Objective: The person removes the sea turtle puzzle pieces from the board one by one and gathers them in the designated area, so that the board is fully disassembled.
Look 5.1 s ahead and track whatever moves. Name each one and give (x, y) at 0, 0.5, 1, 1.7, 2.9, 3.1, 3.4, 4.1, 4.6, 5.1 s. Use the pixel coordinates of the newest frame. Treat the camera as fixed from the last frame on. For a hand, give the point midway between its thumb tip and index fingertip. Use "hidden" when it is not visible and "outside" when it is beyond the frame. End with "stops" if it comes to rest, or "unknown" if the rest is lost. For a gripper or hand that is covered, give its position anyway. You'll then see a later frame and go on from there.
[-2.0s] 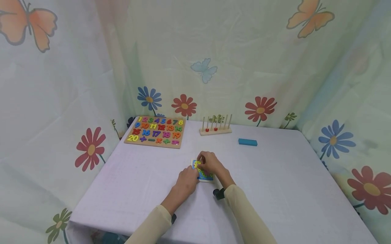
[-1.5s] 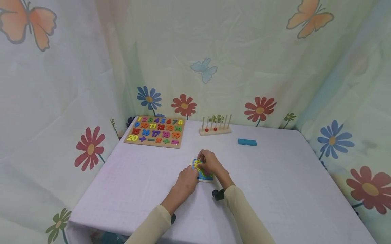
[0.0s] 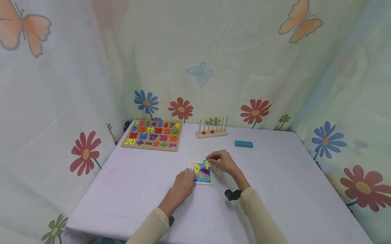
yellow and blue corner puzzle piece: (206, 164) (214, 166) (218, 167) stops
left hand: (204, 181) (204, 181) (205, 181) (205, 181) (205, 181) (205, 181) (205, 180) (210, 181) stops
right hand: (216, 160) (224, 162) (227, 164) (228, 165) (226, 165) (222, 159) (210, 161) (209, 167) stops

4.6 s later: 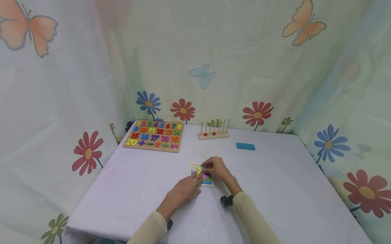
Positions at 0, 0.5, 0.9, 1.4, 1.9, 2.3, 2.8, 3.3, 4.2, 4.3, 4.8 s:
blue and yellow edge puzzle piece with turtle face: (200, 168) (200, 168) (200, 168) (200, 168) (200, 167) (200, 167) (201, 167) (201, 166) (215, 160) (217, 160) (225, 165)
right hand: (210, 168) (210, 169) (211, 169) (210, 168) (210, 167) (211, 166) (211, 166) (212, 165) (225, 157) (227, 157) (236, 162)

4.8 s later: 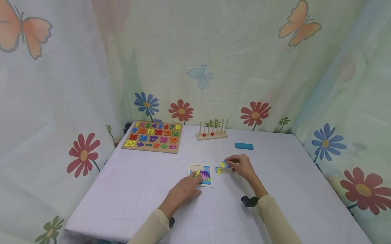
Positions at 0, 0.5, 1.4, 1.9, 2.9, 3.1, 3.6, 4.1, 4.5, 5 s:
right hand: (234, 162) (238, 167) (236, 170) (235, 170) (233, 165) (230, 163) (221, 164) (216, 167) stops

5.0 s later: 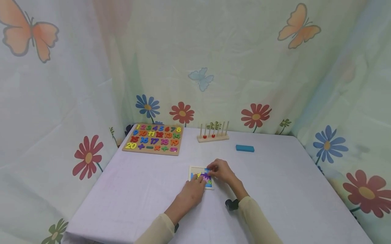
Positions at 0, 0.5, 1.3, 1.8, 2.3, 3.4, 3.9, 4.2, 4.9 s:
blue corner puzzle piece: (207, 171) (207, 171) (207, 170) (208, 170) (207, 170) (210, 167) (215, 162) (221, 159) (236, 161)
right hand: (216, 171) (215, 171) (215, 170) (215, 170) (215, 170) (218, 165) (224, 158) (230, 155) (246, 157)

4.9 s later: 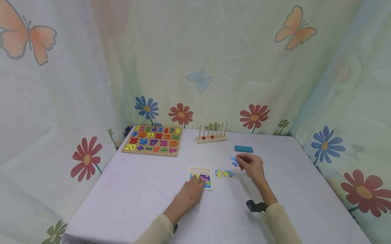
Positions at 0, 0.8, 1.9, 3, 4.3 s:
blue corner puzzle piece: (235, 161) (238, 172) (236, 173) (236, 173) hidden
right hand: (245, 157) (247, 168) (246, 171) (245, 174) (217, 159)

